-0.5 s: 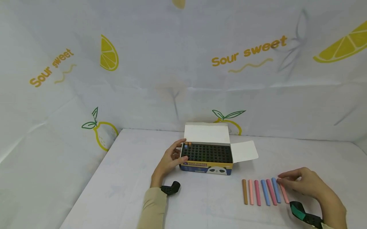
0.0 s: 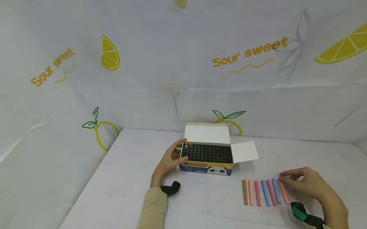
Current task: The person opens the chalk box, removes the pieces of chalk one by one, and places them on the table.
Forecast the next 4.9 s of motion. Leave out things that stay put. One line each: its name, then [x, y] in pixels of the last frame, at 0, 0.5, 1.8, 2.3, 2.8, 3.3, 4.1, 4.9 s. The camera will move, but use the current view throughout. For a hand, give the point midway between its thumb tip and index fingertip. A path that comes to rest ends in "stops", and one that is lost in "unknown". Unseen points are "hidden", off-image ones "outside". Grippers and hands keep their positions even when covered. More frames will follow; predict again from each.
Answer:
right hand: [285, 179] [287, 169] [228, 138] [198, 143] [194, 146] [194, 144] [193, 136] [201, 135]

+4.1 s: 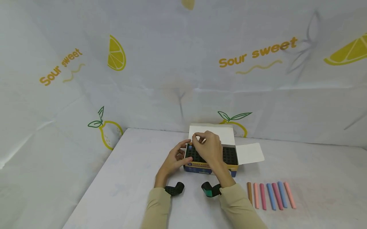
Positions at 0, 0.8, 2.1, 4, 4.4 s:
brown chalk stick: [194, 141] [202, 142] [247, 162] [299, 192] [297, 192]
right hand: [198, 136] [206, 136] [253, 158] [300, 182] [297, 184]

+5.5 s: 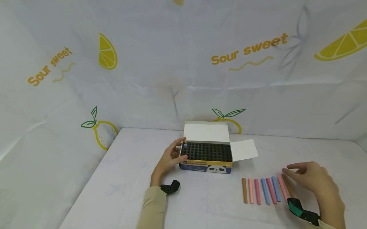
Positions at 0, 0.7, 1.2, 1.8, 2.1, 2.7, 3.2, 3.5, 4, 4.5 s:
blue chalk stick: [186, 146] [186, 146] [186, 146] [186, 146] [186, 146] [186, 145] [185, 145] [185, 142] [187, 141] [194, 145]
right hand: [292, 172] [278, 149] [241, 139] [198, 139] [189, 144] [190, 147] [190, 144] [189, 141] [191, 136] [199, 141]

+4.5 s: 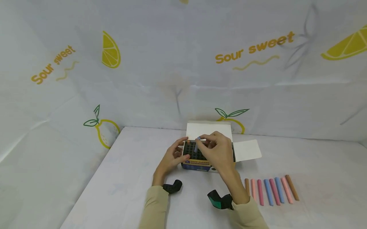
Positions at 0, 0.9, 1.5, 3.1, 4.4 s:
blue chalk stick: [197, 145] [215, 156] [230, 159] [305, 189] [301, 188]
right hand: [202, 141] [220, 152] [236, 154] [310, 182] [301, 176]

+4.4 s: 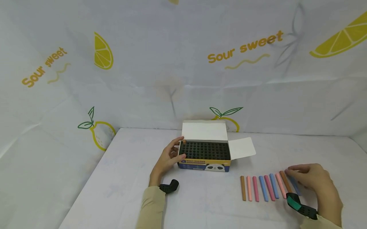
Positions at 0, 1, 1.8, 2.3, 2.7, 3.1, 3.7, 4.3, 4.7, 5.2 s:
brown chalk stick: [184, 142] [184, 142] [184, 142] [184, 142] [184, 142] [184, 142] [183, 140] [188, 138] [197, 141] [204, 145]
right hand: [294, 172] [277, 143] [227, 135] [196, 139] [188, 142] [188, 143] [187, 138] [192, 133] [201, 136] [210, 139]

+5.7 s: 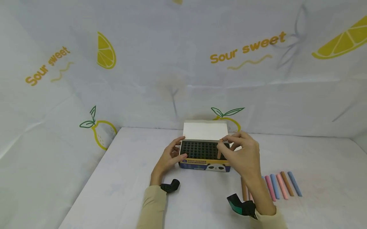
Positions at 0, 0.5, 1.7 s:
brown chalk stick: [220, 150] [246, 157] hidden
right hand: [227, 143] [253, 149] unknown

